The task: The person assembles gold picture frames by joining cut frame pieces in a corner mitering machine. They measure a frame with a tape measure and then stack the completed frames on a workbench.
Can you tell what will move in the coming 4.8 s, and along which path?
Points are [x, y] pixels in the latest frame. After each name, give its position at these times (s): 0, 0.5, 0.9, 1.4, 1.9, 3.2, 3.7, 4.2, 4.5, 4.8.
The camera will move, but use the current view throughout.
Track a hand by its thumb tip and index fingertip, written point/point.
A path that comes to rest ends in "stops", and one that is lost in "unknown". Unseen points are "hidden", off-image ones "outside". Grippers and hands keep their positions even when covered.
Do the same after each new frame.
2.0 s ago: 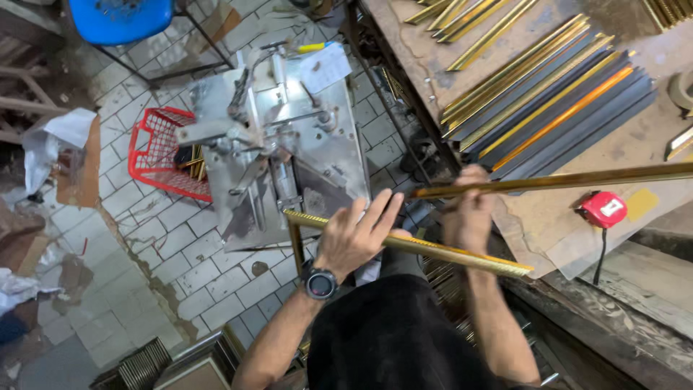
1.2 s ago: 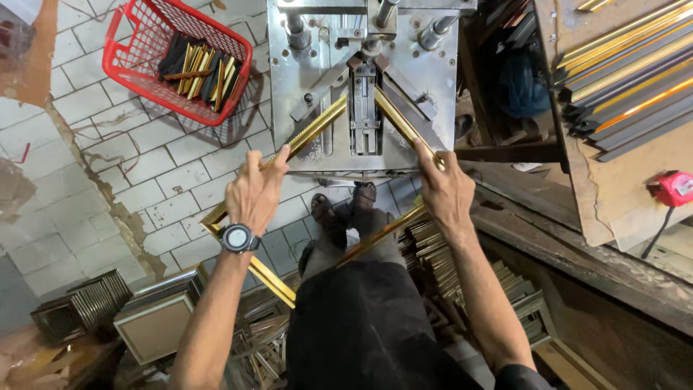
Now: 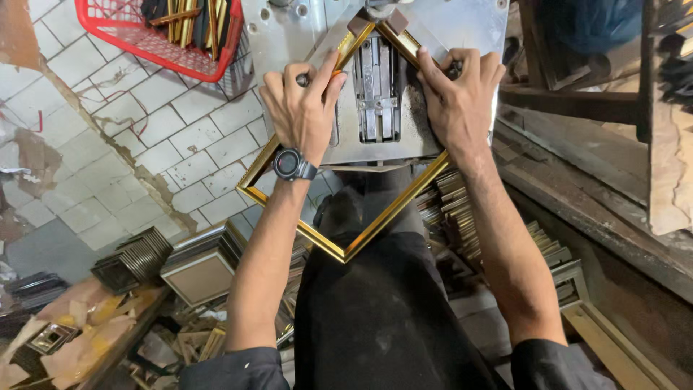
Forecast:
gold L-shaped frame half: [303, 105] [307, 139] [303, 127] [307, 132] [309, 272] [409, 210] [407, 215] [405, 225] [407, 217] [405, 228]
gold L-shaped frame half: [401, 204] [400, 227] [398, 213] [388, 239] [313, 163] [314, 123] [315, 124] [313, 134] [312, 128] [309, 140]
left hand: [342, 80]/[333, 55] [342, 101]/[338, 82] [341, 94]/[339, 75] [310, 248]/[278, 240] [228, 259]/[232, 253] [348, 95]/[343, 75] [353, 90]/[348, 69] [351, 98]/[351, 79] [352, 94]/[350, 77] [342, 115]/[329, 85]
right hand: [423, 80]/[421, 61] [424, 100]/[416, 79] [423, 93]/[417, 70] [427, 120]/[427, 97] [374, 188]/[388, 169] [437, 96]/[431, 76] [435, 95]/[433, 75] [444, 102]/[431, 78] [437, 97]/[426, 70] [431, 105]/[423, 77]

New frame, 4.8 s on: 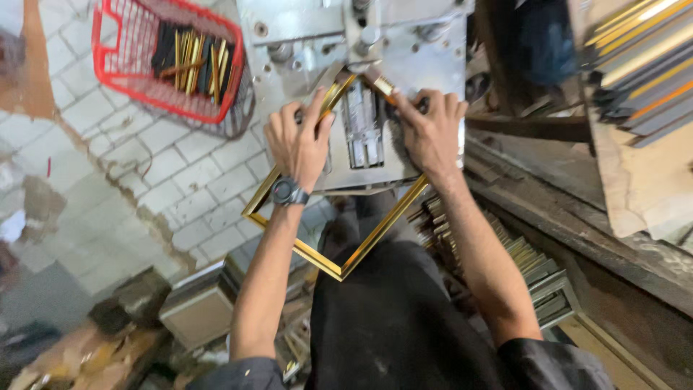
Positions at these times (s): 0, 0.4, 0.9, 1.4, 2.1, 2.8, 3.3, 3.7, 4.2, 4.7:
gold L-shaped frame half: [388, 224] [381, 284] outside hidden hidden hidden hidden hidden hidden hidden
gold L-shaped frame half: [298, 146] [361, 176] hidden hidden hidden hidden hidden hidden hidden hidden
short gold frame strip: hidden hidden hidden outside outside [325, 71] [330, 60] [327, 66] [335, 67] [334, 64]
long gold frame strip: hidden hidden hidden hidden outside [438, 125] [436, 90] [433, 96] [441, 99] [441, 96]
left hand: [327, 123]/[314, 96] [312, 212]/[287, 201] [659, 47]/[673, 36] outside [667, 38]/[668, 20] [317, 106]/[315, 85] [331, 84]/[326, 61] [333, 85]/[326, 63] [336, 83]/[336, 64] [336, 77]/[334, 58]
right hand: [407, 113]/[398, 89] [413, 262]/[402, 244] outside outside outside [421, 130]/[420, 105] [409, 83]/[407, 63] [408, 81]/[406, 63] [411, 81]/[408, 61] [412, 76]/[405, 56]

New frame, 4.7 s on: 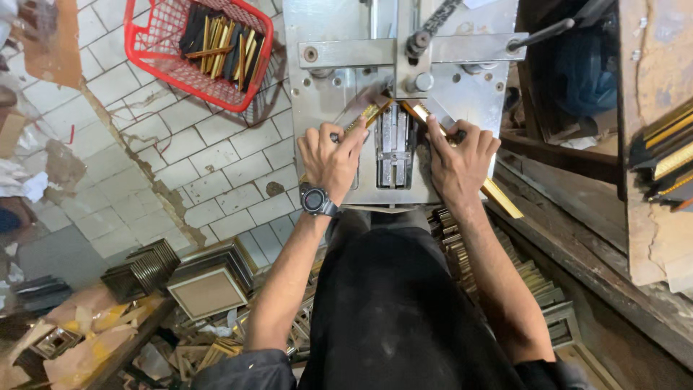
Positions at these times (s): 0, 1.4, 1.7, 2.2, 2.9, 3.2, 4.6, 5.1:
short gold frame strip: [365, 119] outside stops
long gold frame strip: [463, 159] outside stops
short gold frame strip: hidden outside outside [586, 149] [372, 107] [366, 102] [376, 101] [380, 97]
long gold frame strip: hidden outside outside [687, 219] [467, 146] [468, 141] stops
left hand: [365, 131]/[366, 116] outside outside [507, 164]/[524, 147] [368, 129]/[365, 110] [363, 122]/[362, 105] [372, 121]/[376, 105] [367, 125]/[367, 112]
right hand: [436, 131]/[432, 114] outside outside [665, 223]/outside [439, 124]/[441, 110] [450, 127]/[442, 110] [449, 120]/[443, 99] [438, 124]/[436, 102]

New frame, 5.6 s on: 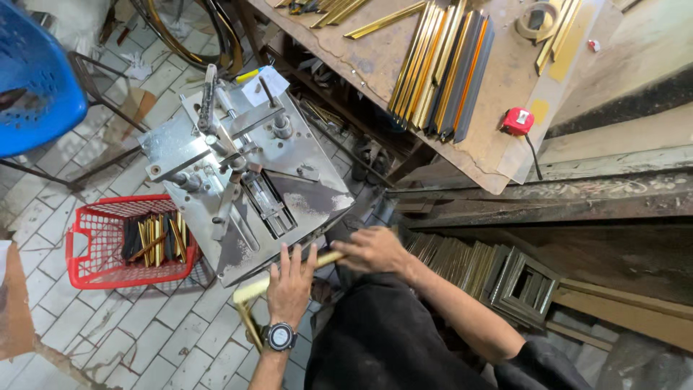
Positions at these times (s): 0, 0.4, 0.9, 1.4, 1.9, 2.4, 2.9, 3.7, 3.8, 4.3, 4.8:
short gold frame strip: outside outside outside [376, 64] [306, 178] [305, 172] [306, 168] [304, 172] [305, 172] [303, 169] [325, 191]
long gold frame strip: [447, 43] [447, 43] [455, 61] [450, 52] [338, 242] [331, 258] [333, 258] [333, 263] [332, 261] [331, 261] [333, 298]
short gold frame strip: [250, 325] [258, 340] [269, 359] [280, 379] [264, 306] [259, 291] [256, 288] [260, 305] [257, 303] [260, 304] [249, 327]
long gold frame strip: [298, 271] [305, 281] [323, 263] [236, 291] [237, 225] [240, 221] [240, 218] [241, 227] [241, 228] [240, 227] [254, 236]
left hand: [299, 270]/[301, 248] [289, 263]/[283, 243] [306, 255]/[295, 235] [244, 293]/[219, 285] [247, 227]/[241, 210] [257, 200]/[245, 188] [256, 198]/[246, 188] [257, 201]/[251, 192] [258, 199]/[252, 191] [256, 195]/[249, 185] [296, 350]/[302, 341]
right hand: [339, 257]/[334, 239] [426, 82]/[430, 66] outside [478, 17]/outside [328, 189]/[315, 177] [315, 178]/[300, 166] [322, 174]/[301, 166] [314, 179]/[297, 168] [318, 179]/[298, 168] [311, 173]/[296, 163] [322, 215]/[306, 198]

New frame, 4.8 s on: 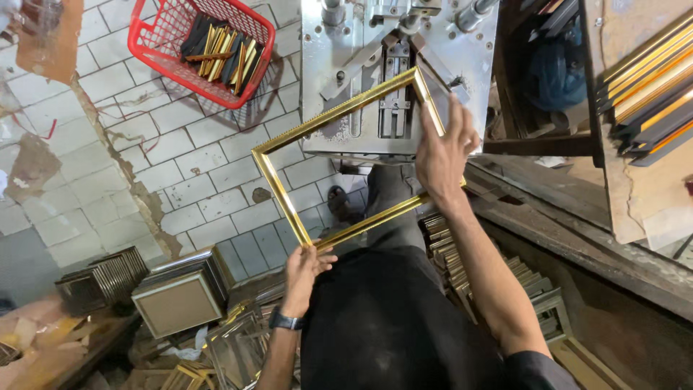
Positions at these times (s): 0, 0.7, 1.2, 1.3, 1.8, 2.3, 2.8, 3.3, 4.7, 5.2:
short gold frame strip: [432, 112] [276, 209] [311, 193] [320, 189] [325, 169] [326, 164] [313, 189] [312, 172] hidden [423, 243]
long gold frame strip: [374, 221] [303, 143] [330, 100] [334, 93] [333, 96] [332, 93] [332, 90] [330, 89] hidden [488, 151]
short gold frame strip: [281, 198] [425, 130] [418, 70] [424, 69] [425, 75] [425, 73] [424, 64] [419, 60] hidden [437, 79]
long gold frame strip: [336, 113] [386, 217] [399, 188] [403, 178] [402, 164] [402, 160] [401, 182] [398, 167] [337, 149] [355, 167]
left hand: [309, 245]/[316, 241] [400, 77]/[392, 68] [367, 81]/[362, 64] [356, 85]/[356, 67] [359, 82]/[361, 58] [361, 79]/[361, 57] [367, 68]/[352, 42] [363, 70]/[346, 48] [340, 226]/[335, 219] [374, 191]/[377, 202]
right hand: [418, 133]/[417, 104] [371, 236]/[371, 245] [430, 92]/[429, 76] [431, 91]/[431, 78] [436, 98]/[427, 78] [440, 95]/[428, 79] [428, 81]/[426, 65] [431, 90]/[421, 67] [656, 157]/outside [578, 192]/[601, 174]

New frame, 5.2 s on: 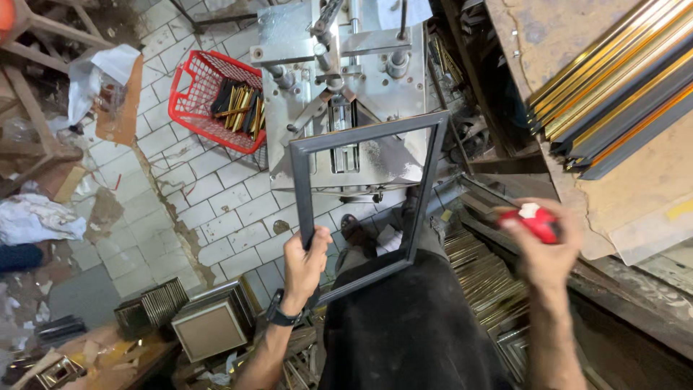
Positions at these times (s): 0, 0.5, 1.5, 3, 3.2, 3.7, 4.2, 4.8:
short gold frame strip: [368, 277] [336, 303] [348, 301] [345, 313] [345, 312] [345, 306] [344, 304] [374, 233]
long gold frame strip: [424, 190] [422, 196] [407, 187] [407, 235] [413, 238] [411, 232] [412, 231] [349, 121]
short gold frame strip: [370, 131] [381, 148] [295, 110] [306, 156] [313, 156] [310, 159] [312, 157] [217, 131]
long gold frame strip: [304, 211] [320, 219] [232, 205] [238, 225] [241, 220] [239, 222] [240, 220] [241, 235]
red tape measure: [533, 222] [523, 220] [498, 214] [549, 187] [523, 187] [532, 185] [526, 189] [413, 273]
left hand: [320, 231]/[327, 241] [343, 254]/[343, 252] [228, 224]/[257, 240] [236, 239]/[269, 251] [238, 241]/[270, 251] [236, 242]/[270, 251] [237, 239]/[270, 250] [247, 244]/[278, 238]
right hand: [511, 225]/[531, 207] [355, 263]/[335, 236] [475, 228]/[471, 207] [506, 194]/[506, 173] [487, 188]/[486, 172] [495, 183]/[496, 174] [487, 187]/[491, 177] [397, 253]/[403, 242]

